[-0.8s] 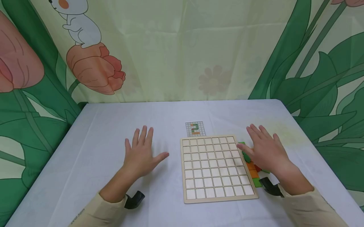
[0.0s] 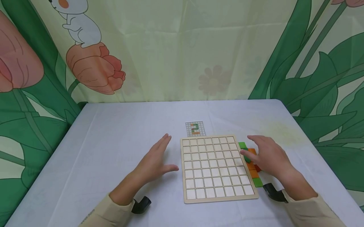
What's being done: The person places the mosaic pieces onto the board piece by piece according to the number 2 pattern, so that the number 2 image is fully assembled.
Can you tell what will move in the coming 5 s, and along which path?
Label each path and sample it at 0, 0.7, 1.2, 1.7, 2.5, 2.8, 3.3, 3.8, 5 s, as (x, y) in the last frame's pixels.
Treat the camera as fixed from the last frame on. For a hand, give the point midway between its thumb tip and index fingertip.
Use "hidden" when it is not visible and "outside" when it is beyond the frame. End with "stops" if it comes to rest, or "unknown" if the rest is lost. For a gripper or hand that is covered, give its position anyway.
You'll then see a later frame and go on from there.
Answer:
dark green quarter-circle tile: (247, 159) (247, 159) (247, 159) (247, 156) (249, 157) (249, 156) (249, 154) (248, 152) (247, 151)
left hand: (176, 153) (185, 163) (187, 167) stops
right hand: (247, 146) (249, 155) (250, 160) (250, 160) (252, 158) (250, 158) (248, 156) (248, 154) (249, 152)

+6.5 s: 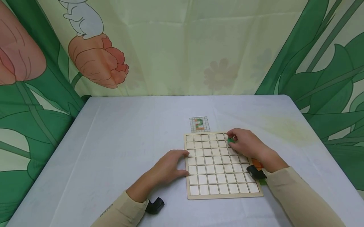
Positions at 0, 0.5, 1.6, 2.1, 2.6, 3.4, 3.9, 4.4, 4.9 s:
dark green quarter-circle tile: (231, 141) (226, 141) (221, 143) stops
right hand: (231, 139) (225, 141) (222, 142) (229, 139) (245, 139) (258, 143) (260, 146) stops

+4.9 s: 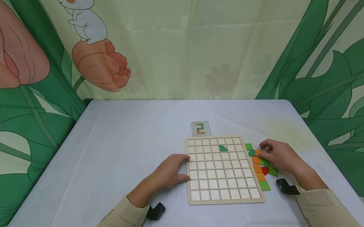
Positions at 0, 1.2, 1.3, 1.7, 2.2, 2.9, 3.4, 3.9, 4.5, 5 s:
orange square tile: (258, 152) (258, 150) (259, 150) (258, 150) (258, 149) (258, 147) (250, 145) (241, 143) (230, 142) (222, 144)
right hand: (261, 152) (262, 152) (262, 152) (260, 151) (260, 151) (261, 148) (252, 146) (242, 143) (231, 143) (223, 144)

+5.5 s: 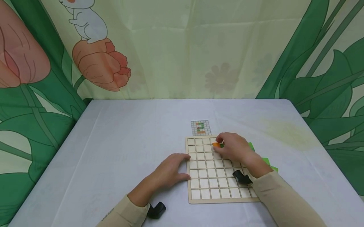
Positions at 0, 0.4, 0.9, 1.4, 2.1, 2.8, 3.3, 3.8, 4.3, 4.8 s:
right hand: (218, 145) (217, 147) (216, 147) (217, 147) (237, 142) (253, 146) (252, 146) (250, 146) stops

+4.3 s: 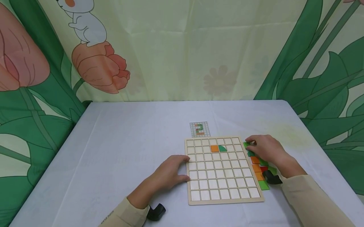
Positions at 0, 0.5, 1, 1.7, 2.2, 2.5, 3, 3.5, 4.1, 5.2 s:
light green square tile: (247, 144) (247, 144) (248, 143) (240, 141) (230, 142) (223, 143) (213, 146) (206, 148) stops
right hand: (248, 146) (246, 146) (247, 145) (239, 142) (230, 142) (223, 144) (213, 147) (206, 149) stops

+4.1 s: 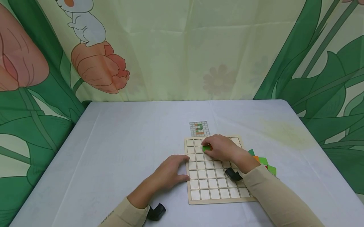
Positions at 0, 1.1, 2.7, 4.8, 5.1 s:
right hand: (206, 149) (206, 148) (236, 146) (258, 158) (258, 159)

